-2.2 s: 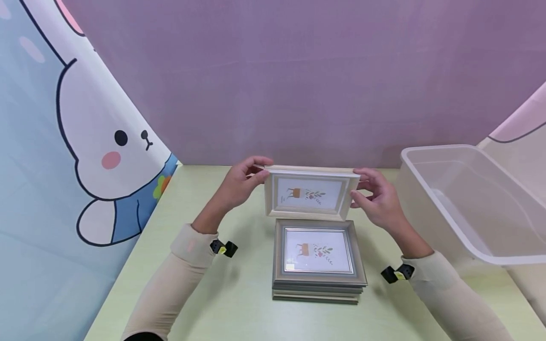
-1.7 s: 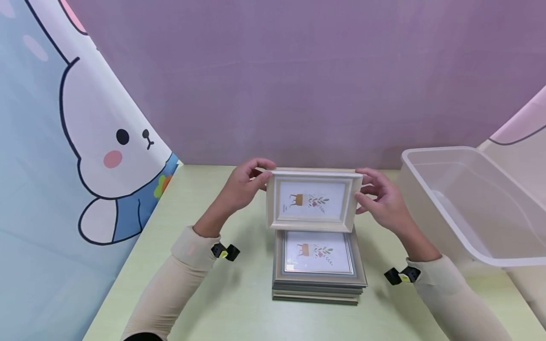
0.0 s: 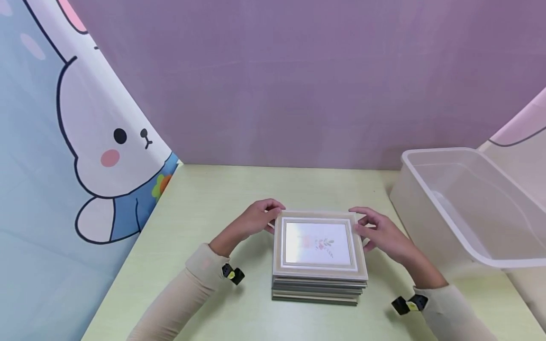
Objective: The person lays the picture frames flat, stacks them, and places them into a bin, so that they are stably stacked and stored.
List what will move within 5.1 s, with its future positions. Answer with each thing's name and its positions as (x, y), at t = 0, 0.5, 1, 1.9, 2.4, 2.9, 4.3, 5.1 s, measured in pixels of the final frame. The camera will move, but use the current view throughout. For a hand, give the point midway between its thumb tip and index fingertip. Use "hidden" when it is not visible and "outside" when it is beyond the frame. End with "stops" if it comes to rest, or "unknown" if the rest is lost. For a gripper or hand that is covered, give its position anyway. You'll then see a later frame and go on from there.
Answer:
translucent plastic bin: (474, 213) (474, 213) (474, 213) (474, 213) (474, 213) (469, 218) (425, 197) (389, 185)
left hand: (282, 212) (282, 213) (282, 220) stops
right hand: (349, 219) (349, 218) (348, 221) (386, 198) (426, 195) (435, 205) (407, 205) (391, 201)

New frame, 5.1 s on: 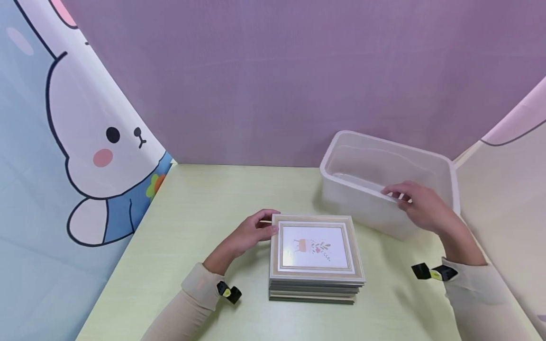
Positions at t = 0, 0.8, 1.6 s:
translucent plastic bin: (388, 183) (351, 175) (319, 173)
right hand: (389, 199) (363, 190) (333, 188)

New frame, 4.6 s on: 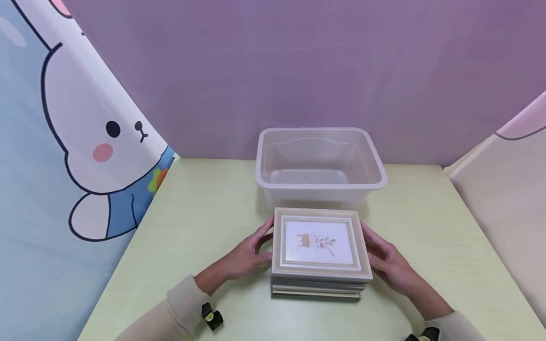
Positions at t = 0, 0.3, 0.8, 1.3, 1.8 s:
cream picture frame: (320, 242) (320, 233) (327, 220) (339, 189) (343, 139)
stack of picture frames: (319, 266) (320, 261) (325, 251) (336, 225) (340, 176)
left hand: (274, 233) (271, 225) (269, 210) (273, 175) (277, 125)
right hand: (359, 238) (365, 230) (378, 217) (400, 185) (400, 137)

